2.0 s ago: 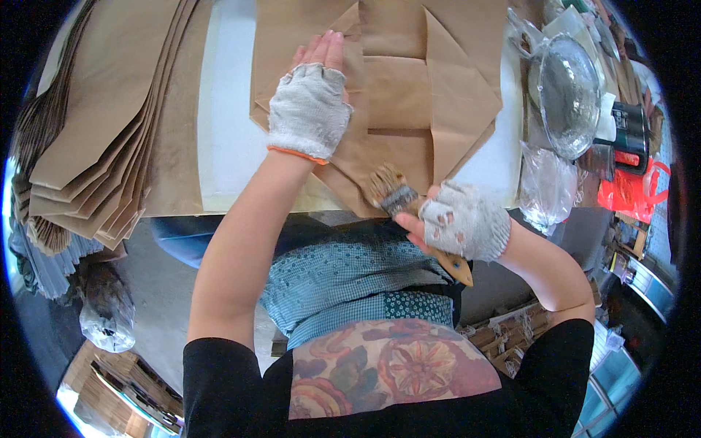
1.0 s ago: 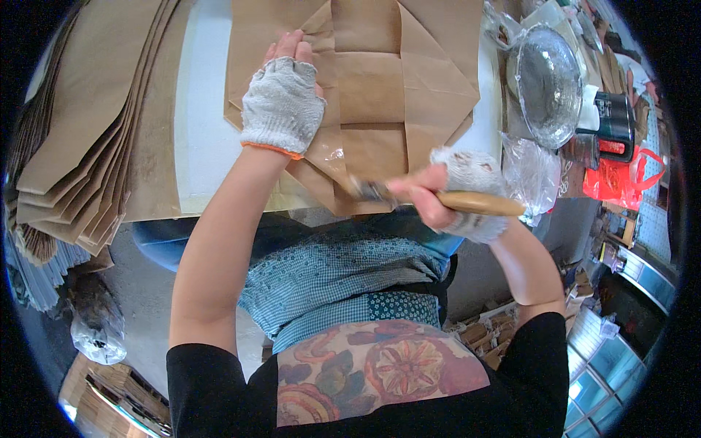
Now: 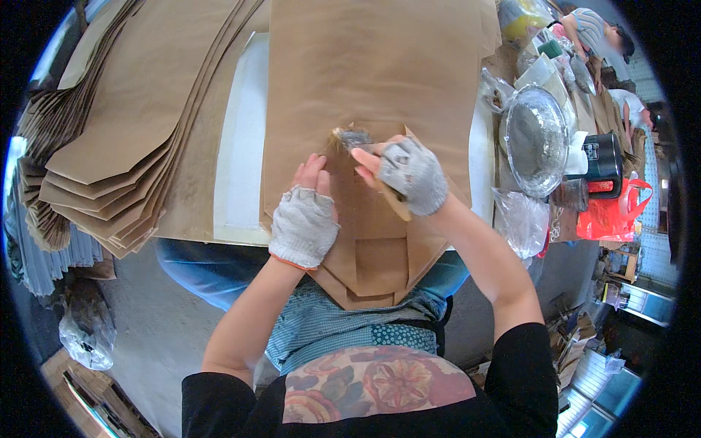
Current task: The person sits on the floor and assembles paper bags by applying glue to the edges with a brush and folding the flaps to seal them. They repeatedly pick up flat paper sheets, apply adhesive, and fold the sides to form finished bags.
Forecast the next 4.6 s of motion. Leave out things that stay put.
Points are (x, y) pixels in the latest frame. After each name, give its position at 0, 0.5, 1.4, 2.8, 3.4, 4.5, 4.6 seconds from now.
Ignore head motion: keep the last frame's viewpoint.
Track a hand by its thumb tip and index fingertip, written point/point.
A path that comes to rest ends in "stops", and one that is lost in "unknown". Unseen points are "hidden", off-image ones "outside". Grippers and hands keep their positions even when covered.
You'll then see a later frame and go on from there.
wooden-handled glue brush: (372, 171) (542, 217) (535, 221) stops
brown paper bag: (370, 137) (370, 152) (360, 158) (343, 149) (352, 139) (204, 36) (189, 16)
brown paper bag: (372, 302) (376, 290) (376, 290) (376, 290) (376, 290) (379, 104) (393, 101)
left hand: (325, 202)/(325, 166) (323, 179)/(333, 147) (319, 247)/(351, 234) (359, 191)/(361, 171) (326, 227)/(325, 181) (128, 111)/(138, 108) (117, 95)/(127, 98)
right hand: (370, 168)/(358, 152) (510, 216)/(508, 195) (431, 253)/(421, 222) (405, 192)/(419, 190) (395, 226)/(404, 184) (458, 207)/(455, 203) (461, 211)/(459, 204)

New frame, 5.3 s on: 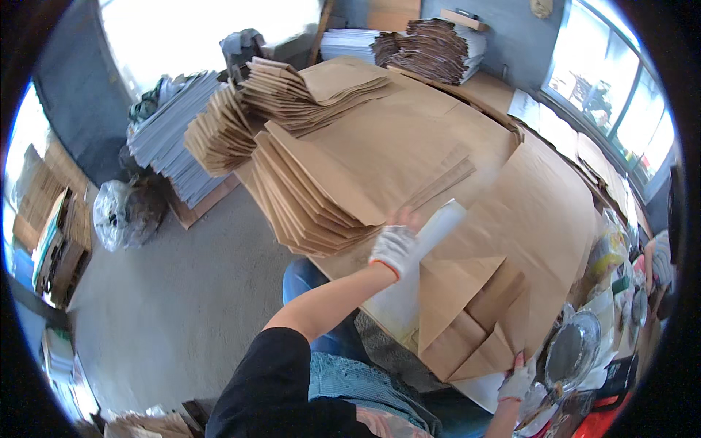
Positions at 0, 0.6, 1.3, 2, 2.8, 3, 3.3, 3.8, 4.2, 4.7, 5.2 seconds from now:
brown paper bag: (515, 257) (534, 235) (559, 230) (505, 283) (487, 295) (500, 289) (506, 284) (491, 297) (492, 299) (477, 309) (465, 316)
brown paper bag: hidden (588, 252) (505, 296) hidden hidden hidden hidden hidden (436, 382) stops
left hand: (411, 238)/(414, 223) (444, 218)/(444, 204) (493, 210)/(490, 197) (433, 304)/(439, 289) (413, 327)/(430, 306) (449, 319)/(456, 296) (454, 302)/(450, 299) (460, 291)/(450, 294) (447, 346)/(447, 339) (413, 332)/(438, 322) (420, 353)/(426, 346)
right hand: (521, 355)/(525, 352) (533, 314)/(534, 310) (555, 290)/(563, 292) (491, 358)/(508, 336) (496, 364)/(506, 351) (495, 345)/(495, 350) (490, 345)/(494, 345) (458, 367)/(458, 357) (478, 353)/(475, 354) (492, 366)/(495, 358) (477, 370)/(485, 371)

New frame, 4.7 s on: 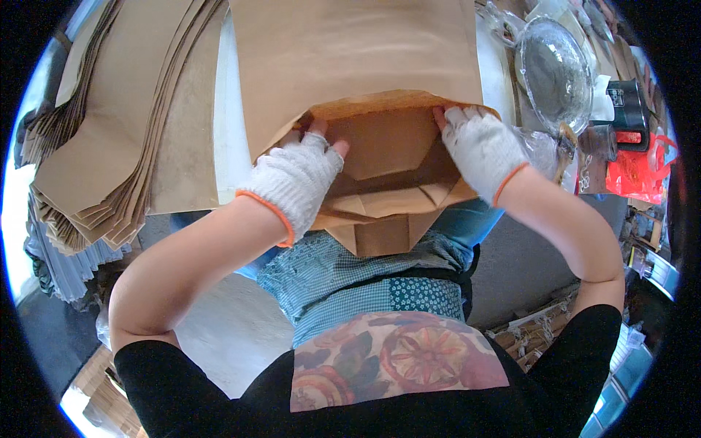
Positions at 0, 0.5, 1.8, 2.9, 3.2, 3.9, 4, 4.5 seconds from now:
wooden-handled glue brush: (564, 151) (564, 151) (569, 117) (418, 160) (494, 158) (491, 128) (461, 147) (476, 167)
brown paper bag: (361, 88) (360, 104) (367, 36) (356, 79) (363, 78) (363, 76) (370, 81) (370, 87)
left hand: (308, 181)/(328, 142) (342, 193)/(345, 176) (307, 199)/(319, 184) (311, 153)/(312, 122) (313, 158)/(320, 128) (354, 131)/(345, 124) (348, 119)/(341, 117) (336, 115)/(330, 112)
right hand: (452, 142)/(448, 128) (437, 154)/(449, 148) (571, 103)/(563, 115) (405, 159)/(399, 146) (494, 147)/(487, 138) (475, 124)/(470, 111) (448, 132)/(435, 126) (464, 163)/(467, 161)

